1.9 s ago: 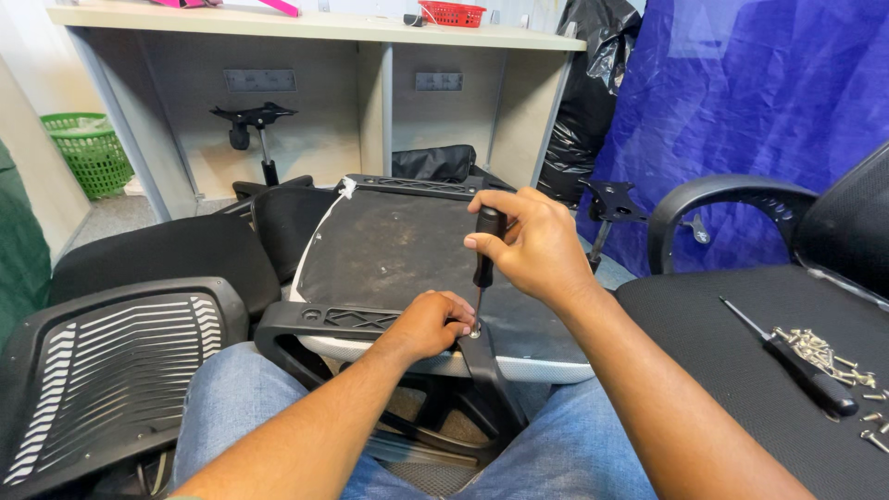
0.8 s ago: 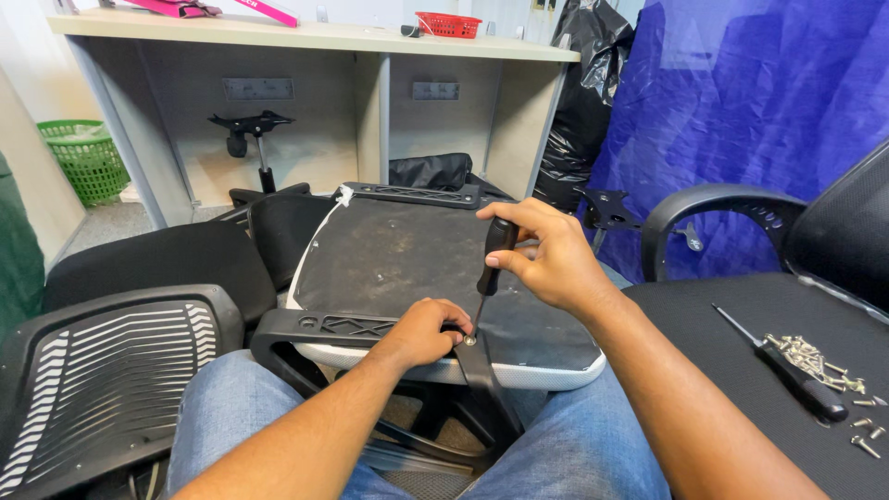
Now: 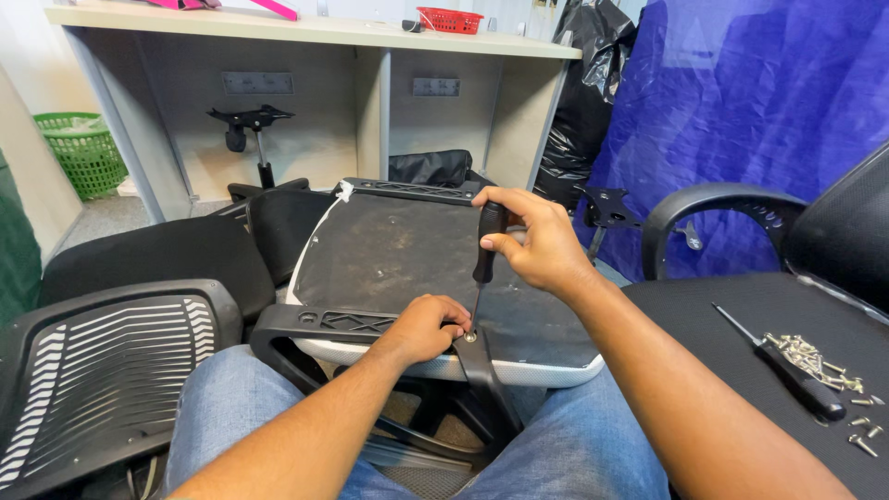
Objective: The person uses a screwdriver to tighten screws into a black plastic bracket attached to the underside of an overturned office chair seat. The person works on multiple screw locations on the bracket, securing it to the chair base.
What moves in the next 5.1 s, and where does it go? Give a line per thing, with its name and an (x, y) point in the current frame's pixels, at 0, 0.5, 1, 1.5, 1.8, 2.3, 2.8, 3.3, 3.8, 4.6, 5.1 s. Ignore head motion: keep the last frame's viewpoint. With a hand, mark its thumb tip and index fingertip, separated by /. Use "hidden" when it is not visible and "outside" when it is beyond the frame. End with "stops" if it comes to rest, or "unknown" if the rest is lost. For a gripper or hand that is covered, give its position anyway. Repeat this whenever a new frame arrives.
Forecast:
right hand: (485, 242)/(478, 201) (470, 242)/(480, 198) (468, 241)/(478, 198) (454, 265)/(451, 218) (457, 260)/(461, 213) (476, 246)/(458, 200) (468, 255)/(455, 213) (475, 259)/(457, 217) (477, 254)/(462, 215) stops

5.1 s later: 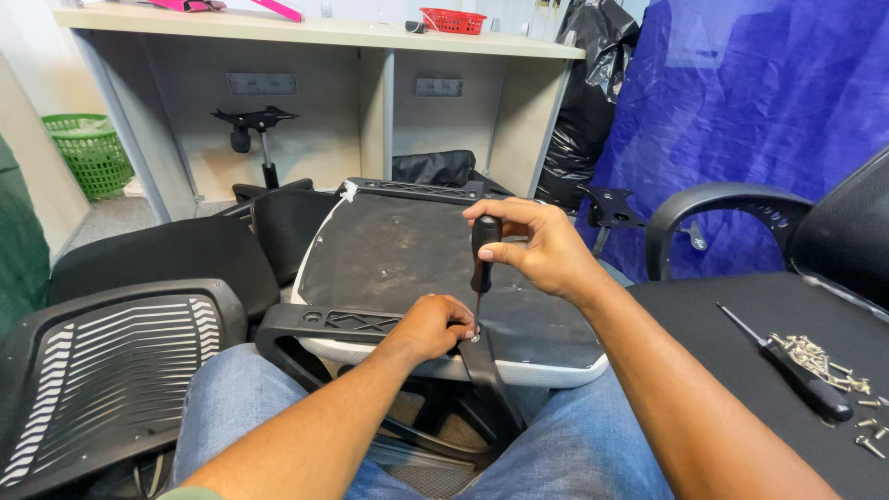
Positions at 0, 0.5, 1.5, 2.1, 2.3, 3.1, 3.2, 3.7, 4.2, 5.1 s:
black-handled screwdriver: (482, 271) (484, 273) (486, 271) (495, 268) (497, 257) (491, 269) (490, 268) stops
left hand: (468, 333)/(470, 329) (466, 333)/(470, 329) (452, 329)/(472, 327) (504, 294)/(494, 250) (511, 249)/(497, 231) (511, 259)/(485, 246) (512, 260)/(486, 246) (509, 265)/(488, 246) (504, 269)/(490, 251) (507, 263)/(481, 249)
right hand: (483, 256)/(469, 217) (486, 260)/(475, 219) (474, 251)/(484, 208) (487, 241)/(503, 203) (487, 241)/(506, 203) (499, 246)/(484, 200) (499, 246)/(482, 202) (497, 250)/(482, 212) (496, 251)/(488, 212) (495, 251)/(473, 210)

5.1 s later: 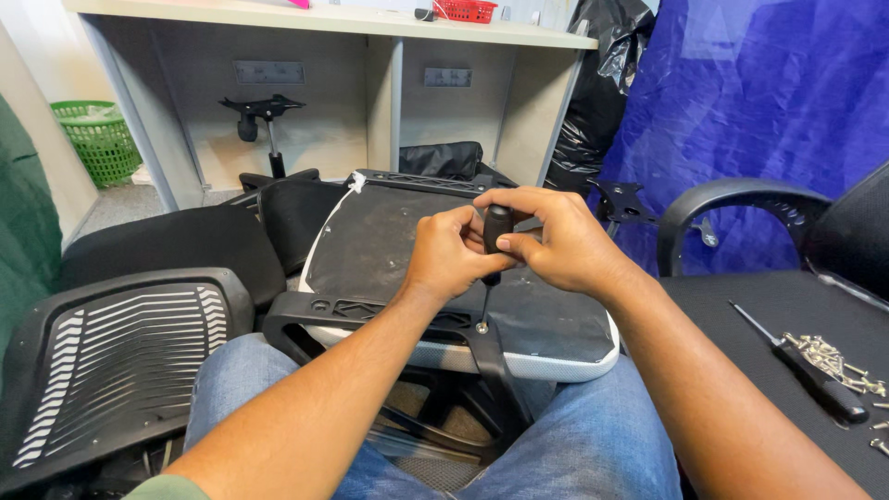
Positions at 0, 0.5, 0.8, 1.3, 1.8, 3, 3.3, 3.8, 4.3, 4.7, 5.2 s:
black-handled screwdriver: (492, 264) (493, 264) (493, 265) (493, 267) (493, 267) (520, 264) (562, 269) (723, 297) (732, 321) (738, 331) (738, 331)
left hand: (515, 256)/(489, 242) (518, 256)/(491, 241) (518, 257)/(489, 242) (518, 258)/(491, 245) (510, 262)/(494, 247) (493, 319)/(495, 285) (450, 360)/(463, 314) (456, 340)/(470, 317) (483, 336)/(492, 319) (492, 331)/(498, 313) (493, 335)/(498, 315)
right hand: (504, 243)/(482, 201) (506, 242)/(481, 200) (507, 242)/(482, 201) (507, 246)/(487, 205) (497, 246)/(490, 203) (523, 242)/(539, 210) (582, 244)/(598, 229) (744, 312)/(769, 315) (754, 348)/(778, 353) (873, 389)/(872, 373) (839, 384)/(833, 370)

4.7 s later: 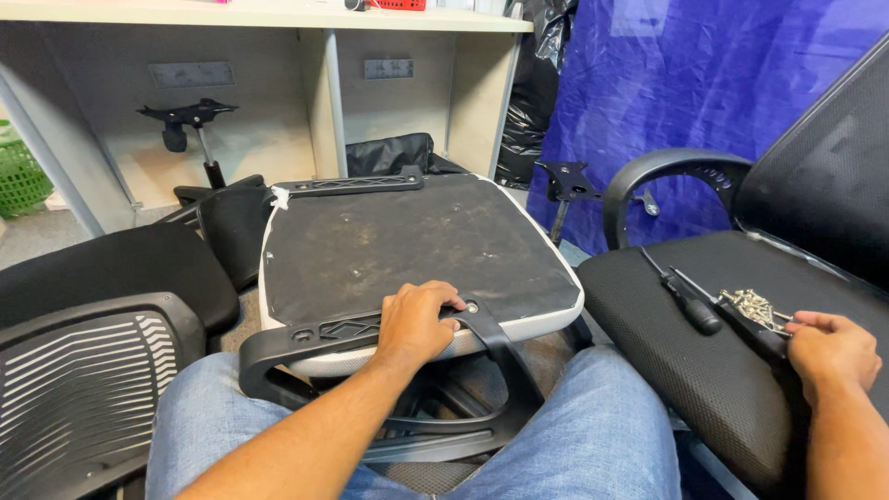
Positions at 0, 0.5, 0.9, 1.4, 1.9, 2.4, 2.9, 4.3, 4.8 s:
small silver screw: hidden hidden hidden hidden hidden hidden (737, 273) (363, 291) (349, 298)
left hand: (457, 326)/(461, 307) (458, 330)/(461, 309) (459, 330)/(462, 310) (461, 330)/(464, 310) (461, 329)/(463, 309) (458, 329)/(460, 309) (407, 352)/(403, 308) (313, 375)/(294, 325) (311, 371)/(288, 327)
right hand: (801, 333)/(799, 319) (772, 331)/(766, 320) (768, 328)/(751, 311) (743, 334)/(755, 339) (761, 313)/(761, 308) (732, 315)/(725, 306) (741, 279)/(748, 280) (366, 297)/(359, 285) (350, 304)/(343, 292)

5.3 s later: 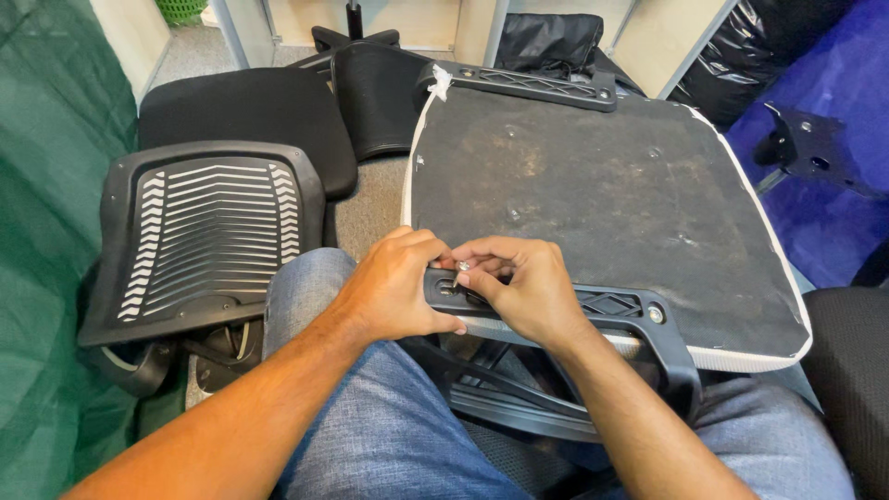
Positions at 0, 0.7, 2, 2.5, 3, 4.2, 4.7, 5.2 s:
black-handled screwdriver: hidden hidden outside outside outside (634, 343) (594, 385) (644, 429)
small silver screw: (461, 269) (451, 285) (464, 273) (476, 270) (468, 272) (463, 270) (453, 271) (461, 269)
left hand: (457, 330)/(445, 269) (461, 325)/(451, 271) (469, 292)/(473, 264) (483, 291)/(480, 260) (475, 292)/(472, 266) (473, 283)/(458, 266) (469, 285)/(462, 269) (465, 280)/(461, 264)
right hand: (460, 279)/(454, 259) (459, 292)/(452, 276) outside outside outside (576, 196)/(612, 98) (531, 191)/(548, 76) (549, 190)/(569, 84)

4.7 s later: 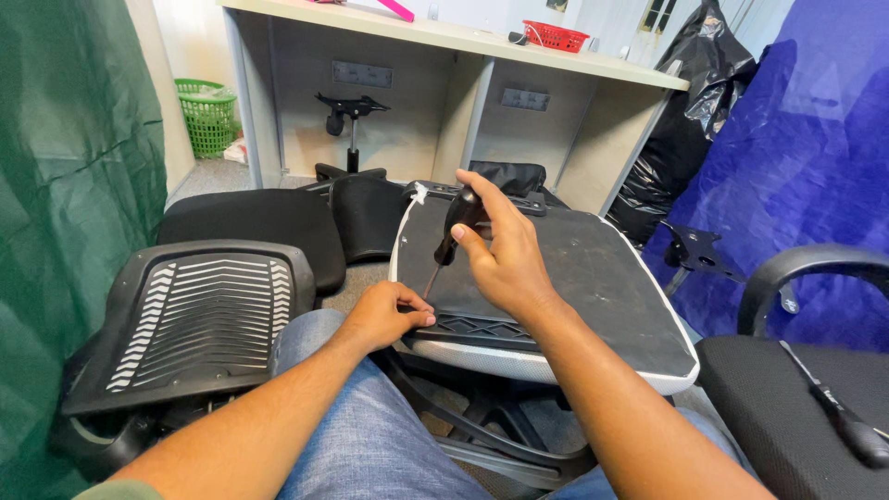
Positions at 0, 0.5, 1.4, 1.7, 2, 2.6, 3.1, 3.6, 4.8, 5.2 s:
black-handled screwdriver: (449, 243) (455, 245) (451, 245) (449, 246) (454, 243) (451, 243) (447, 245) (457, 245) (474, 253) (471, 262)
right hand: (458, 231)/(460, 173) (465, 227)/(468, 176) (460, 225)/(464, 175) (460, 228)/(465, 177) (463, 224)/(470, 175) (456, 211)/(462, 165) (446, 206)/(446, 167) (471, 205)/(466, 166) (490, 218)/(491, 179) (488, 227)/(488, 187)

